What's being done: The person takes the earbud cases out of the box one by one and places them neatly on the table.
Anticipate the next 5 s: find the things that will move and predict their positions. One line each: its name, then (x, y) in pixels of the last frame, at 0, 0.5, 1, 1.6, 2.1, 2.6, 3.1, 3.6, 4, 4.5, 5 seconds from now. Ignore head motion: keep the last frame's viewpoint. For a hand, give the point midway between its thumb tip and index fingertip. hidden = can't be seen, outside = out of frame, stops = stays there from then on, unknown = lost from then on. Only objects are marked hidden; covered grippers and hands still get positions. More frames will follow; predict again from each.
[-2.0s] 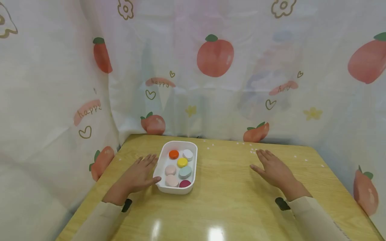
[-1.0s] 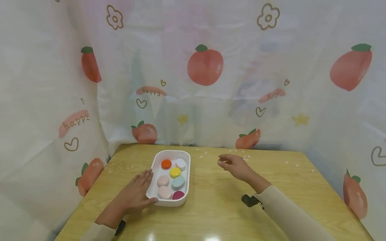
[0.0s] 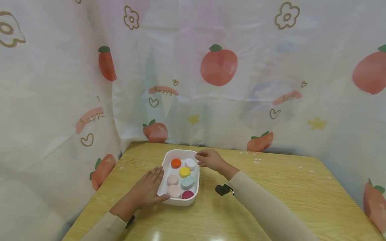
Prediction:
orange earbud case: (176, 163) (176, 163) (176, 163) (176, 163) (174, 163) (172, 163) (173, 164) (174, 163) (175, 163) (180, 161) (185, 163)
right hand: (202, 155) (195, 152) (190, 154) (185, 158) (182, 162) (180, 163) (181, 162) (184, 161) (181, 161) (185, 160) (190, 162)

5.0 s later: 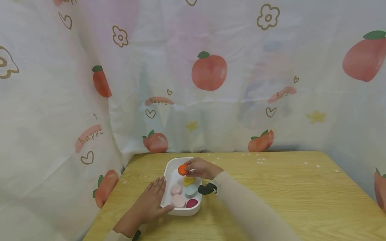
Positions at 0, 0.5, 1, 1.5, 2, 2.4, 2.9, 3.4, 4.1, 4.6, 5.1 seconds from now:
orange earbud case: (183, 170) (193, 166) (204, 165) (213, 166) (221, 168) (225, 169) (226, 170) stops
right hand: (190, 169) (201, 164) (212, 163) (221, 164) (229, 165) (233, 167) (234, 168) stops

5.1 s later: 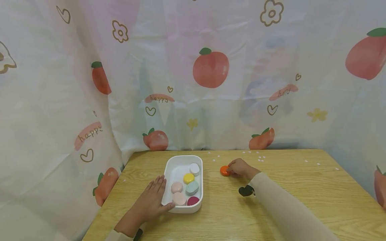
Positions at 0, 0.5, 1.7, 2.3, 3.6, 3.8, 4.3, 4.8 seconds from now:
right hand: (234, 168) (236, 168) (216, 157) (205, 158) (191, 162) (192, 163) (195, 166) (194, 170)

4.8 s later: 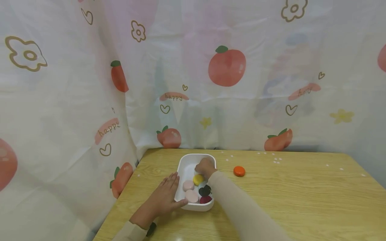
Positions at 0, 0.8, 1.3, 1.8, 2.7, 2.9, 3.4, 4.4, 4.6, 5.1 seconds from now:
white earbud case: hidden (195, 166) (195, 163) (193, 164) (201, 170) (204, 172) (214, 172) (238, 166) (243, 167) (253, 168)
right hand: (207, 169) (202, 167) (202, 163) (198, 165) (206, 169) (208, 170) (219, 170) (244, 165) (248, 165) (259, 167)

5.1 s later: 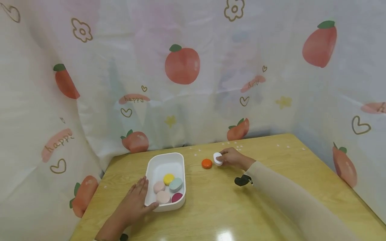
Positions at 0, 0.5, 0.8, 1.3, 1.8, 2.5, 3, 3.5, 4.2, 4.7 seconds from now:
right hand: (223, 157) (226, 158) (224, 159) (225, 159) (225, 158) (227, 157) (221, 157) (211, 156) (188, 159) (178, 163)

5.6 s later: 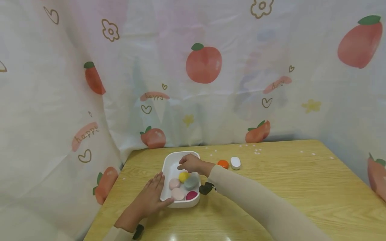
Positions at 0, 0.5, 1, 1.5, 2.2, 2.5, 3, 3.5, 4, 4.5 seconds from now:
right hand: (185, 166) (184, 170) (186, 175) (189, 179) (186, 179) (186, 176) (184, 175) (183, 174) (188, 172) (193, 169)

